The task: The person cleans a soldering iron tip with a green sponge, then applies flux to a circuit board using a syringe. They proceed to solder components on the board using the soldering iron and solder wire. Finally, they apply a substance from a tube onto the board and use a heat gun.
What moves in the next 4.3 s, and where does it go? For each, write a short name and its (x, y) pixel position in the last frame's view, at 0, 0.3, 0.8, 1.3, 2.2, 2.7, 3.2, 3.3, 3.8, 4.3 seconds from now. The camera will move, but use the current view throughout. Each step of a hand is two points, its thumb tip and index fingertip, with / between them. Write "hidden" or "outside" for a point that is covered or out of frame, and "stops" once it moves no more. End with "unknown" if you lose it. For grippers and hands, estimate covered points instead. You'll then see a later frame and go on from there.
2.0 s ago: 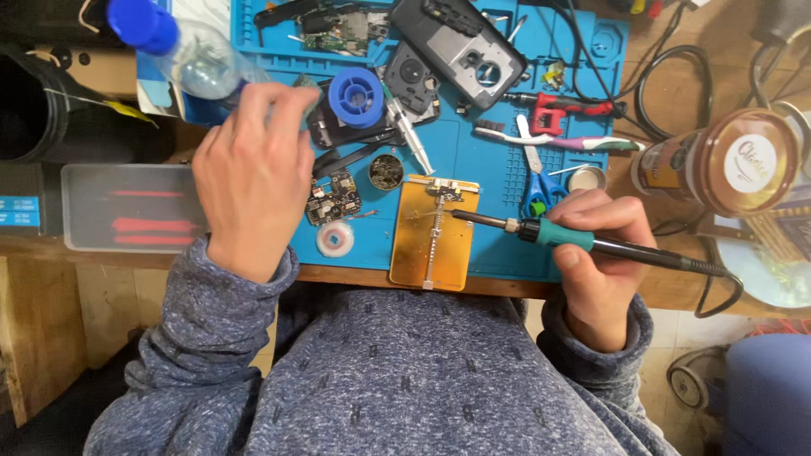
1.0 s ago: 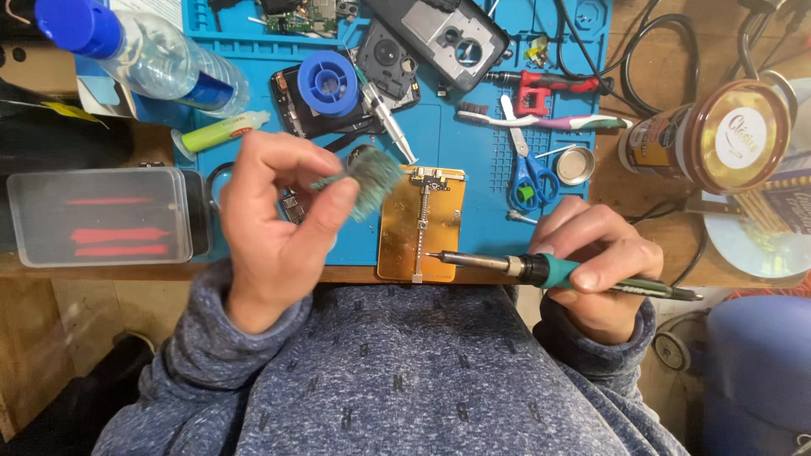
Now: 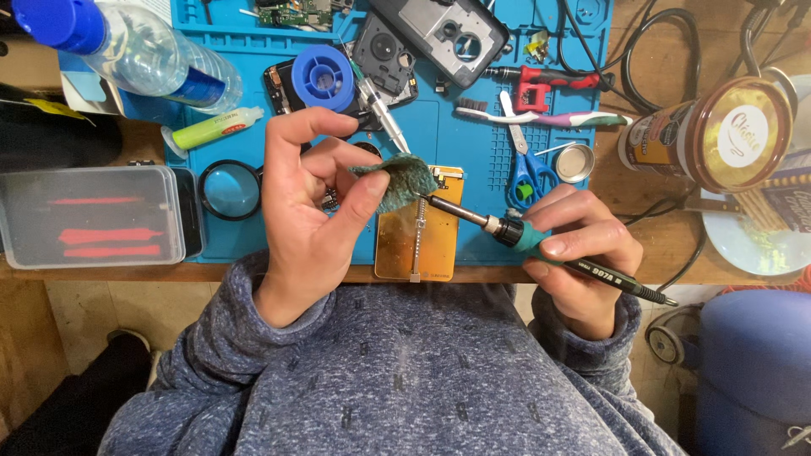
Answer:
soldering iron with green grip: (535, 242) (551, 245) (562, 224) (540, 222) (561, 227) (571, 220) (590, 223) (611, 233) (647, 225) (639, 227)
green cleaning sponge: (404, 181) (381, 171) (313, 221) hidden hidden hidden (425, 201) (395, 191) (412, 195) (402, 205)
clear syringe with green needle hub: (387, 120) (387, 120) (387, 120) (394, 133) (502, 238) (510, 229) (533, 214) (547, 227) (560, 236) (556, 253)
left hand: (381, 177)/(342, 133) (357, 160)/(382, 155) (284, 182)/(308, 223) (339, 105)/(354, 151) (497, 228)/(486, 219) (509, 222)/(504, 207) (484, 227)/(466, 154) (444, 218)/(425, 142) (413, 192)/(417, 156) (400, 183)/(404, 179)
right hand: (529, 261)/(550, 253) (549, 267)/(569, 255) (583, 267)/(578, 242) (540, 271)/(515, 267) (509, 287)/(535, 265) (552, 274)/(558, 256) (531, 282)/(578, 262) (555, 293)/(602, 273) (603, 290)/(641, 268) (629, 295)/(647, 270)

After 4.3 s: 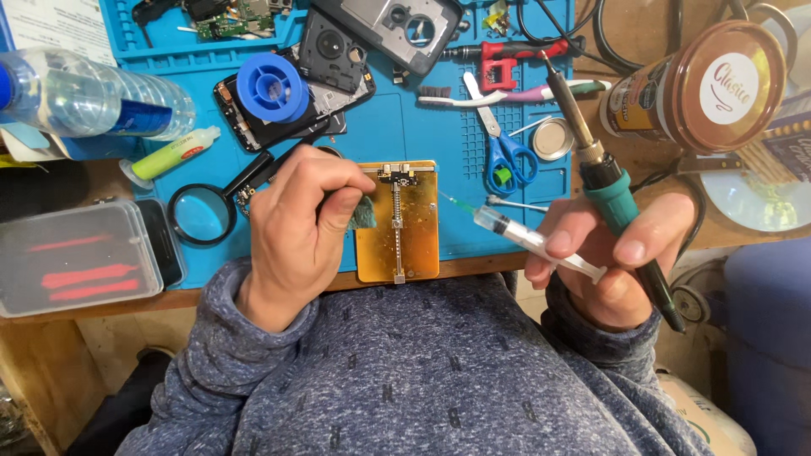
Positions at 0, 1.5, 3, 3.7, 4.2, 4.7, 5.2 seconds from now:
soldering iron with green grip: (615, 205) (613, 211) (608, 217) (583, 220) stops
green cleaning sponge: (361, 212) (333, 189) (364, 263) stops
clear syringe with green needle hub: (532, 241) (525, 259) (522, 274) (504, 278) stops
left hand: (353, 189)/(362, 182) (347, 195)/(347, 184) (356, 241)/(360, 257) (355, 246)/(360, 263) (362, 245)/(358, 261) stops
right hand: (608, 281)/(628, 251) (629, 288)/(633, 263) (623, 303)/(634, 264) (606, 294)/(613, 269) (602, 300)/(611, 266) (607, 290)/(611, 267) (611, 292)/(616, 267)

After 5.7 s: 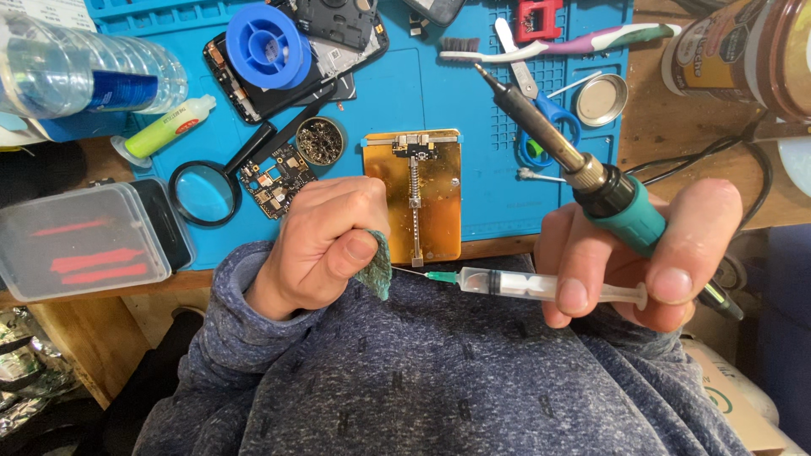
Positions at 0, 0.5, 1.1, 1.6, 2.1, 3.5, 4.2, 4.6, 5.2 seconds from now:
soldering iron with green grip: (632, 219) (633, 229) (633, 228) (632, 224) (635, 223) (640, 224) (637, 218) (628, 218) (597, 208)
green cleaning sponge: (375, 263) (380, 254) (381, 257) (381, 256) (384, 251) (389, 249) (390, 245) (378, 235) (377, 219)
clear syringe with green needle hub: (532, 286) (531, 287) (533, 288) (532, 287) (533, 284) (538, 284) (538, 283) (531, 270) (525, 245)
left hand: (364, 241)/(370, 248) (371, 233)/(366, 243) (371, 236)/(372, 243) (373, 235)/(374, 242) (376, 232)/(375, 239) (388, 241)/(393, 235) (384, 234)/(390, 229) (381, 228)/(382, 224) (383, 213)/(379, 209)
right hand: (666, 310)/(670, 282) (653, 330)/(663, 289) (656, 331)/(670, 291) (656, 331)/(671, 288) (643, 335)/(671, 289) (646, 338)/(675, 287) (653, 334)/(672, 281) (595, 313)/(648, 282) (509, 261)/(557, 264)

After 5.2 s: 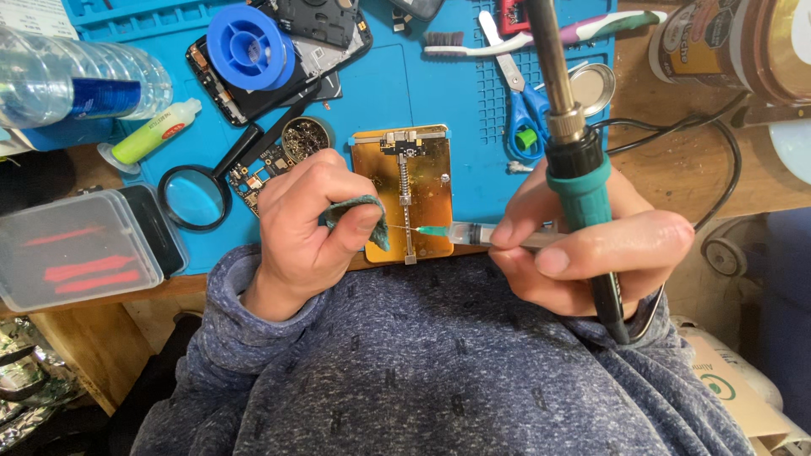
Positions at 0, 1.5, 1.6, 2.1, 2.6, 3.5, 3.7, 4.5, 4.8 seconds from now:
soldering iron with green grip: (584, 196) (582, 210) (580, 212) (617, 183) (626, 190) (650, 179) (649, 175) (661, 225) (656, 223)
green cleaning sponge: (365, 215) (376, 225) (376, 224) (376, 223) (375, 224) (383, 227) (382, 228) (377, 220) (376, 219)
clear syringe with green needle hub: (513, 237) (518, 241) (518, 241) (522, 236) (523, 238) (530, 236) (528, 236) (521, 249) (519, 250)
left hand: (369, 210)/(367, 205) (384, 219)/(377, 211) (383, 218)/(377, 209) (383, 219)/(376, 210) (382, 218)/(377, 211) (382, 220)/(380, 214) (381, 222)/(381, 216) (383, 219)/(381, 208) (384, 218)/(382, 208)
right hand: (498, 254)/(544, 255) (549, 283)/(514, 249) (497, 265)/(549, 268) (539, 245)/(579, 258) (543, 266)/(594, 249) (635, 271)/(580, 237) (634, 270)/(573, 236) (547, 283)/(622, 302) (542, 270)/(620, 296)

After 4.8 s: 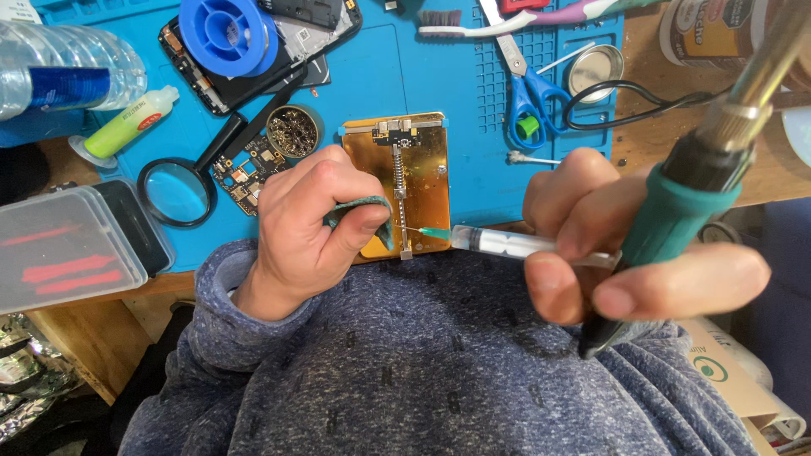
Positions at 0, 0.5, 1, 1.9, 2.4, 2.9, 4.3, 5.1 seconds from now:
soldering iron with green grip: (672, 219) (615, 155) (654, 235) (580, 241) (558, 240) (565, 237) (555, 228) (561, 223)
green cleaning sponge: (370, 213) (354, 232) (358, 230) (365, 238) (360, 229) (364, 236) (363, 233) (369, 234)
clear syringe with green needle hub: (522, 247) (523, 164) (494, 169) stops
left hand: (379, 213)/(376, 200) (340, 238)/(370, 212) (352, 232)/(359, 212) (365, 243)/(375, 219) (361, 234)/(363, 215) (369, 237)/(372, 218) (363, 230)/(365, 215) (367, 231)/(365, 216)
right hand: (546, 267)/(632, 298) (526, 174)/(575, 197) (745, 304)/(695, 241) (670, 271)/(631, 223) (579, 275)/(593, 249) (586, 271)/(606, 218) (560, 254)/(621, 224) (574, 251)/(635, 206)

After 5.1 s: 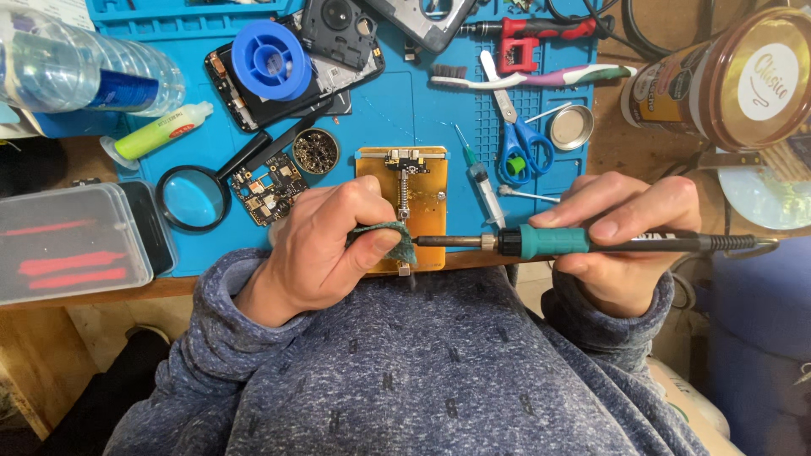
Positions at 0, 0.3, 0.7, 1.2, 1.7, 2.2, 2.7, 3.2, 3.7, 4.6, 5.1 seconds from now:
soldering iron with green grip: (554, 241) (611, 232) (620, 230) (640, 223) (635, 218) (603, 193) (617, 230) (576, 226) (591, 221) (738, 354) hidden
green cleaning sponge: (394, 238) (381, 236) (373, 249) (131, 263) (46, 257) (52, 255) (33, 255) stops
left hand: (389, 238)/(383, 227) (373, 239)/(377, 225) (356, 246)/(378, 230) (130, 268)/(81, 250) (48, 248)/(43, 268) (44, 287)/(46, 276) (252, 314)/(254, 305) (373, 284)/(358, 270) (368, 283)/(344, 274) (319, 277)/(322, 262) (348, 272)/(338, 268)
right hand: (564, 264)/(613, 228) (630, 247)/(676, 221) (651, 246)/(676, 210) (689, 239)/(693, 204) (698, 229)/(679, 193) (641, 206)/(634, 172) (597, 255)/(635, 226) (577, 235)/(588, 218) (600, 224)/(606, 214) (709, 347)/(715, 348) (568, 248)/(584, 242)

